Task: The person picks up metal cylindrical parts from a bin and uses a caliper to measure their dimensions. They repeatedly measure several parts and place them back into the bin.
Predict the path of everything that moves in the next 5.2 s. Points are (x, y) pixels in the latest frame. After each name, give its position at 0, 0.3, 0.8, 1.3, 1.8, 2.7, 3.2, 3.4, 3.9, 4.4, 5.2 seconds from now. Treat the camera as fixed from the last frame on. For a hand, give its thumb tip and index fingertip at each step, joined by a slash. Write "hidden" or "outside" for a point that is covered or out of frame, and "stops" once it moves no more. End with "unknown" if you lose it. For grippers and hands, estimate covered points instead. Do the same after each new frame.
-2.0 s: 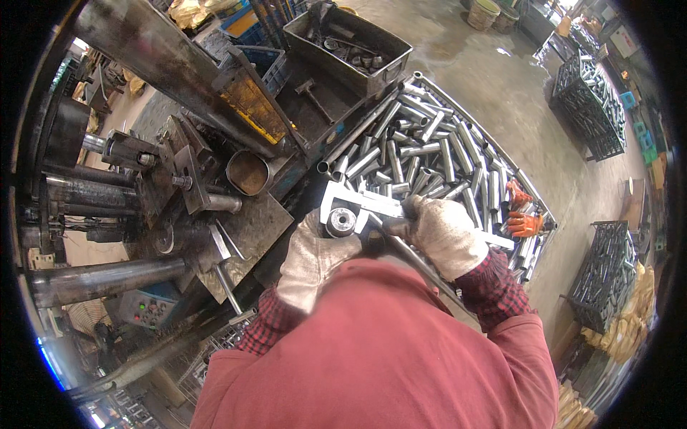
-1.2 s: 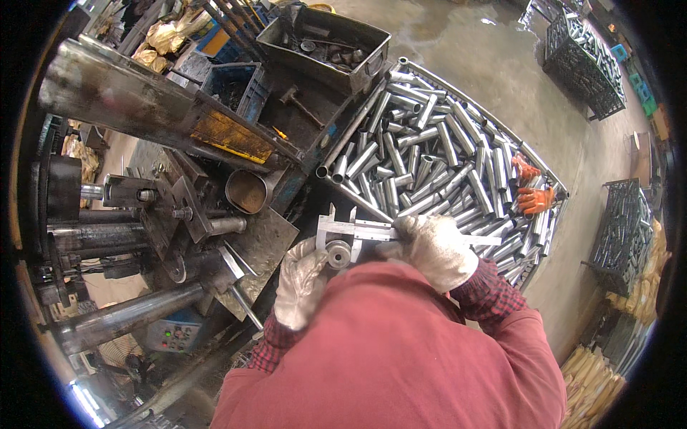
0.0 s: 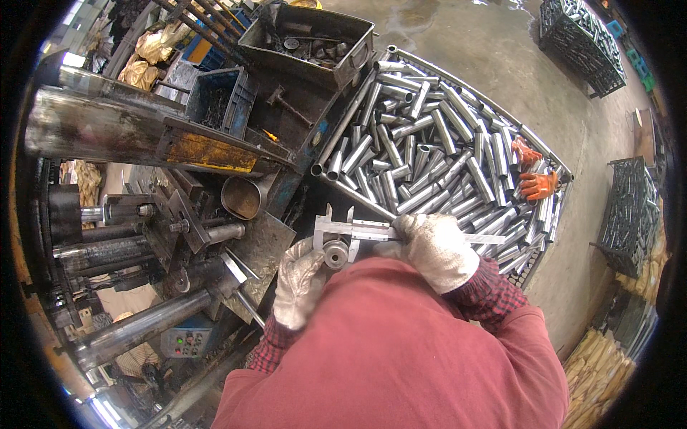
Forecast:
steel vernier caliper: (395, 233) (395, 232) (394, 232) (393, 235) (393, 238) (397, 238) (393, 237) (402, 202) (443, 217) (477, 252) (472, 249)
round steel part with small bore: (335, 255) (334, 253) (332, 252) (329, 255) (328, 262) (332, 263) (320, 259) (315, 258) (254, 240) hidden hidden
left hand: (321, 250)/(334, 240) (330, 254)/(336, 243) (321, 247)/(335, 237) (326, 253)/(336, 243) (326, 259)/(331, 249) (323, 256)/(336, 244) (351, 253)/(353, 247) (336, 260)/(336, 251) (270, 243)/(261, 233) (338, 46)/(331, 37) (328, 58)/(328, 56)
right hand: (382, 252)/(401, 239) (381, 250)/(403, 240) (386, 252)/(398, 233) (379, 252)/(398, 243) (377, 254)/(396, 244) (383, 257)/(397, 241) (387, 254)/(400, 240) (398, 222)/(405, 215) (438, 223)/(448, 229) (466, 251)/(473, 259) (463, 248)/(468, 256)

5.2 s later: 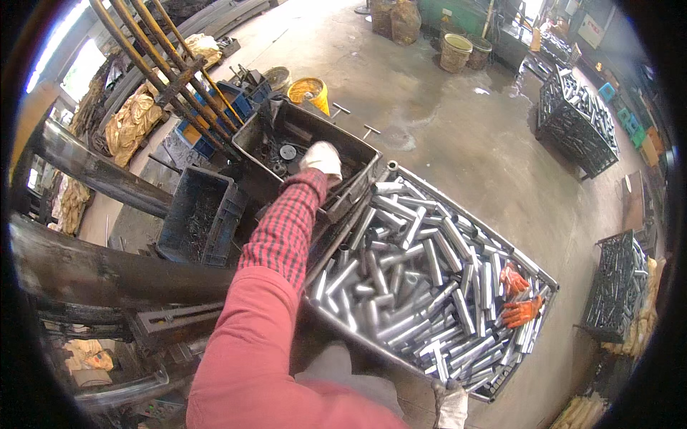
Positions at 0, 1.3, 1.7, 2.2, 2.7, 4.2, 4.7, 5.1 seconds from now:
steel vernier caliper: (444, 381) (416, 335) (361, 382) (376, 365) (396, 366) (375, 392) stops
tapered steel part with wide bore: hidden (398, 353) (341, 395) (292, 395) (302, 405) (324, 410) (330, 414) (327, 405)
left hand: (325, 173)/(325, 170) (393, 362)/(417, 330) (363, 416)/(340, 362) (309, 413)/(305, 376) (316, 421)/(321, 388) (344, 428)/(329, 403) outside/(334, 403) (339, 420)/(329, 396)
right hand: (436, 382)/(440, 385) (401, 354)/(383, 347) (349, 408)/(339, 402) (373, 381)/(378, 371) (392, 378)/(402, 373) (362, 407)/(380, 384) (367, 409)/(379, 389) (364, 409)/(383, 390)

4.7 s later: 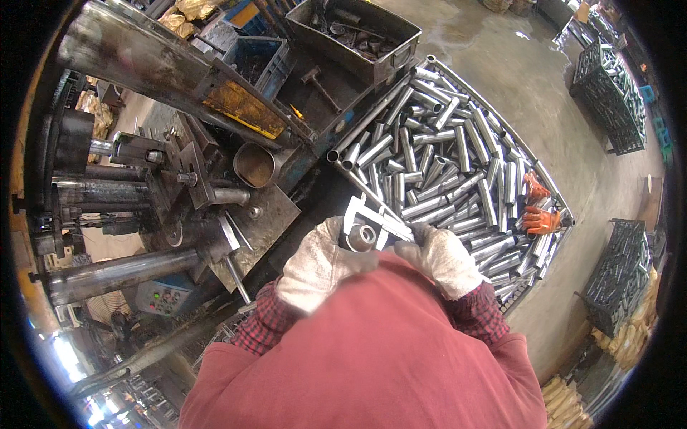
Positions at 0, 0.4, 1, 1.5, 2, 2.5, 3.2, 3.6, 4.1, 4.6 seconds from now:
tapered steel part with wide bore: (362, 237) (357, 235) (351, 233) (346, 242) (344, 246) (345, 247) (344, 242) (352, 231) (356, 229) (352, 235)
left hand: (375, 262)/(366, 230) (368, 254)/(361, 225) (365, 254)/(357, 228) (351, 249)/(341, 221) (329, 242)/(334, 234) (327, 246)/(337, 226) (343, 251)/(333, 231) (358, 256)/(359, 226) (364, 254)/(360, 230) (357, 254)/(358, 236)
right hand: (398, 247)/(410, 235) (396, 248)/(414, 236) (393, 245)/(415, 238) (394, 250)/(415, 238) (392, 254)/(411, 244) (391, 256)/(409, 244) (390, 251)/(412, 242) (390, 244)/(410, 241) (391, 243)/(405, 252) (389, 248)/(401, 253)

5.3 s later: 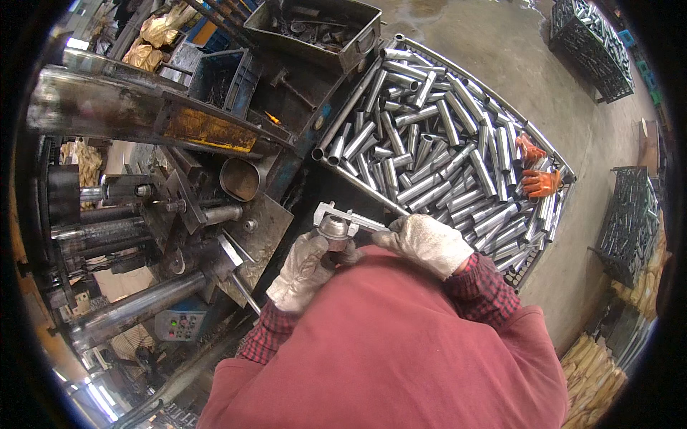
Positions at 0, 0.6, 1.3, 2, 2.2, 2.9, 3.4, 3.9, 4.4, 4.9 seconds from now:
steel vernier caliper: (389, 231) (388, 227) (391, 228) (398, 218) stops
left hand: (318, 241)/(343, 227) (331, 239)/(343, 218) (348, 248)/(344, 227) (349, 246)/(336, 230) (350, 253)/(334, 239) (313, 223)/(340, 224) (322, 226)/(340, 222) (340, 244)/(322, 224) (343, 246)/(324, 229) (333, 249)/(325, 234)
right hand: (376, 235)/(399, 245) (375, 231)/(395, 240) (379, 237)/(397, 243) (379, 233)/(403, 225) stops

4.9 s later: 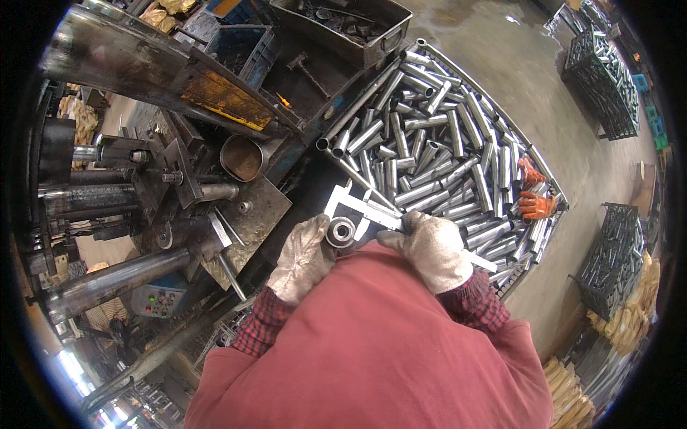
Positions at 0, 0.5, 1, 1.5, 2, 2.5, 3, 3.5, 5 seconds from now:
left hand: (334, 242)/(328, 226) (344, 253)/(324, 234) (348, 257)/(324, 232) (346, 257)/(321, 233) (343, 255)/(323, 235) (339, 250)/(323, 236) (342, 250)/(323, 237) (340, 250)/(325, 232) (347, 249)/(352, 208)

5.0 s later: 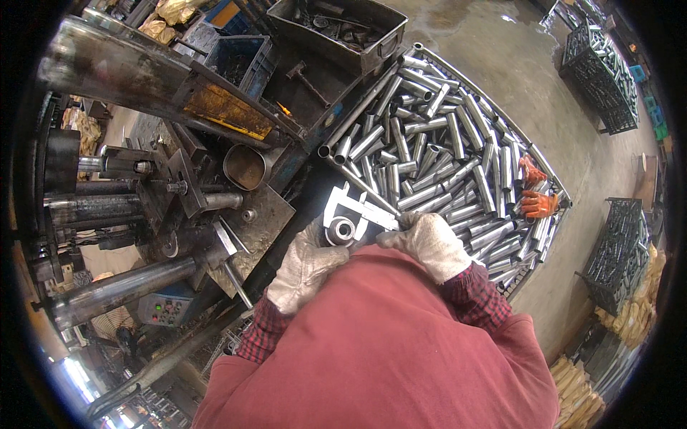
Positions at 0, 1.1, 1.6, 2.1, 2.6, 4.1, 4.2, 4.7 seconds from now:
steel vernier caliper: (398, 225) (390, 226) (379, 226) (379, 223) (379, 221) (383, 207) (381, 210) (371, 213)
tapered steel part with wide bore: (340, 231) (339, 225) (332, 223) (328, 218) (327, 217) (338, 231) (340, 231) (346, 234)
left hand: (349, 254)/(353, 213) (337, 224)/(348, 224) (321, 226)/(340, 228) (340, 226)/(337, 215) (345, 232)/(334, 211) (346, 251)/(329, 212) (344, 249)/(331, 213) (352, 245)/(346, 215)
right hand: (381, 240)/(396, 227) (377, 232)/(389, 236) (368, 233)/(385, 240) (368, 229)/(382, 239) (367, 226)/(380, 234) (369, 234)/(372, 216) (368, 237)/(365, 216) (359, 243)/(347, 229)

